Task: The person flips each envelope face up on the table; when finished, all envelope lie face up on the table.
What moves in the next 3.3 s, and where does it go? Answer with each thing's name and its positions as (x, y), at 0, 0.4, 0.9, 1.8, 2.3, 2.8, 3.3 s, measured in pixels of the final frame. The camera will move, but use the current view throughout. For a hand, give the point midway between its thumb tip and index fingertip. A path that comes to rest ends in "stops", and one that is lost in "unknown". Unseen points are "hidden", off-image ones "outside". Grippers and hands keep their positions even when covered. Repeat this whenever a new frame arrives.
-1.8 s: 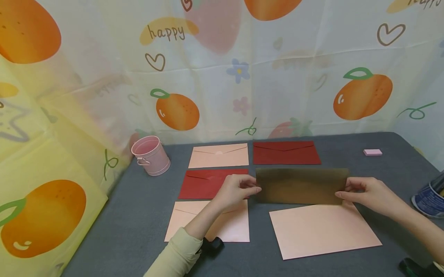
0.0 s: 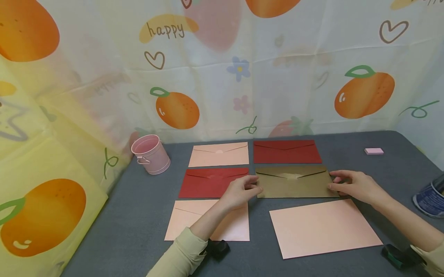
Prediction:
pale pink envelope: (323, 228) (323, 228) (323, 228) (323, 227) (320, 219) (315, 208) (307, 205)
left hand: (256, 183) (262, 186) (280, 213) (281, 239) (280, 237) (265, 211) (257, 197)
right hand: (324, 180) (327, 181) (325, 206) (326, 227) (331, 225) (332, 210) (338, 198)

